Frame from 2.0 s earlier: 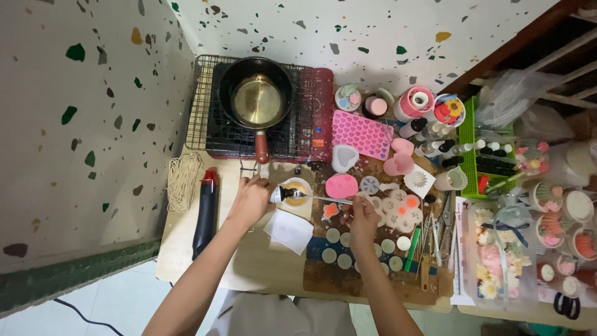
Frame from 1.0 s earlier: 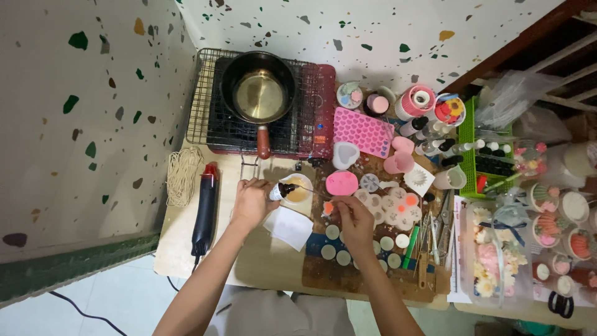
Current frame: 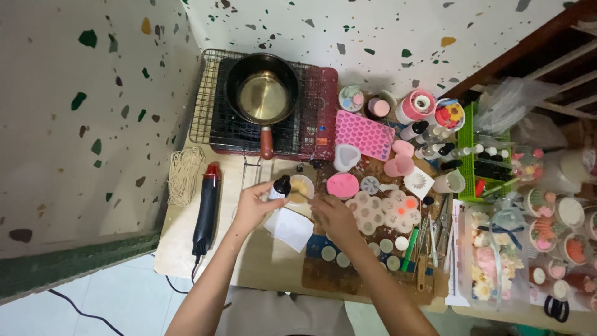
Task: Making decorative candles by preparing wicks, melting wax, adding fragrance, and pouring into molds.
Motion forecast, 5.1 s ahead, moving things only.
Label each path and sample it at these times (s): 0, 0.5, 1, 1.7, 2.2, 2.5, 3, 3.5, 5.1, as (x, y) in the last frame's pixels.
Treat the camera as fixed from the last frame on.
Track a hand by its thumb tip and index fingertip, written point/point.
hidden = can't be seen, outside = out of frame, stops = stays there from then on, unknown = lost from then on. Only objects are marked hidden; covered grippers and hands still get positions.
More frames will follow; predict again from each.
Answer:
dark fragrance bottle with white label: (280, 189) (281, 208) (273, 216) (317, 231) (401, 224) (432, 243) (423, 250) (450, 220) (457, 169)
black bottle cap: (428, 201) (428, 201) (428, 201) (429, 200) (475, 216) (538, 250) (502, 258) (487, 219) hidden
left hand: (285, 203)/(282, 186) (282, 219)/(286, 205) (276, 229)/(279, 207) (320, 250)/(323, 227) (404, 241)/(401, 212) (426, 259)/(428, 229) (423, 265)/(421, 239) (450, 232)/(449, 206) unknown
right hand: (319, 211)/(312, 200) (308, 199)/(304, 192) (308, 199)/(303, 191) (417, 203)/(425, 207) (438, 227)/(440, 210) (463, 253)/(463, 236) (458, 253)/(453, 236) (461, 216)/(461, 212) unknown

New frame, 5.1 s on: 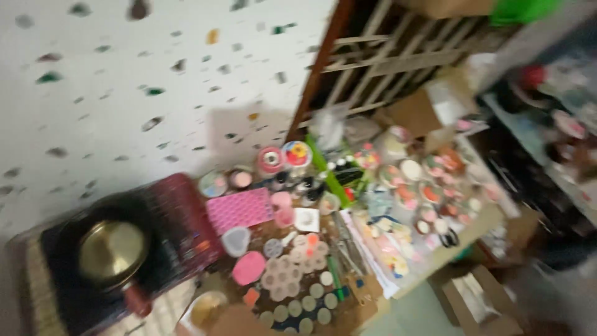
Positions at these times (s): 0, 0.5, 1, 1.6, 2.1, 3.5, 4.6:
white pouring cup of wax: hidden hidden (358, 291) (407, 288) (405, 286) (408, 288) (397, 287)

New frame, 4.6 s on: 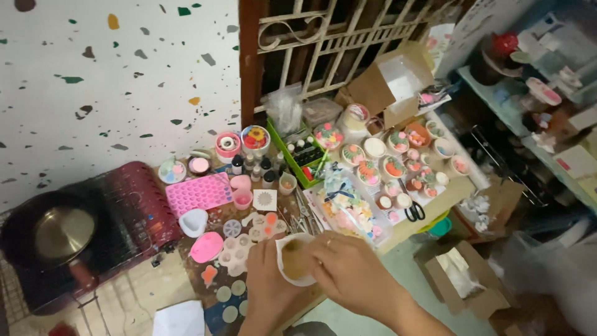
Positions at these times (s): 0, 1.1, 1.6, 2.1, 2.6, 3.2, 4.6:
thin metal spoon: (303, 252) (294, 258) (301, 260) (293, 272) (284, 275) (293, 263) (290, 264)
white pouring cup of wax: (298, 259) (294, 260) (292, 261) (288, 265) (287, 266) (289, 262) (282, 263)
left hand: (313, 274)/(280, 236) (303, 272)/(274, 238) (298, 274)/(274, 246) (299, 278)/(274, 250) (299, 277)/(277, 251) (298, 279)/(273, 250) (291, 276)/(277, 250)
right hand: (309, 270)/(307, 263) (304, 282)/(302, 274) (301, 288)/(300, 280) (299, 290)/(295, 281) (296, 291)/(297, 285) (298, 289)/(296, 282) (292, 291)/(291, 280)

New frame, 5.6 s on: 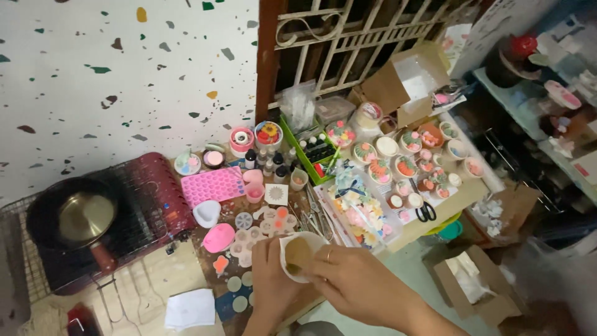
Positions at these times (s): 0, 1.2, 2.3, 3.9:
thin metal spoon: (300, 272) (290, 254) (262, 250) (216, 263)
white pouring cup of wax: (302, 257) (290, 255) (266, 255) (207, 275)
left hand: (309, 264)/(287, 237) (298, 264)/(272, 233) (277, 260)/(251, 238) (217, 273)/(178, 266)
right hand: (317, 278)/(312, 271) (298, 278)/(296, 269) (274, 281)/(269, 269) (237, 290)/(218, 281)

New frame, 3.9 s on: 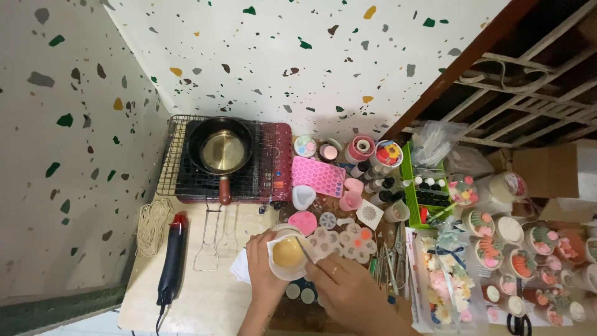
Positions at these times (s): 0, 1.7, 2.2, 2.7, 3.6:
thin metal spoon: (304, 251) hidden (251, 229) stops
white pouring cup of wax: (289, 256) (246, 231) stops
small dark dye bottle: hidden (431, 204) (489, 213) (411, 221) (290, 257)
right hand: (318, 289)/(309, 271) (435, 212)/(442, 210) (491, 217)/(485, 213) (409, 226)/(403, 226) (307, 248)/(305, 246)

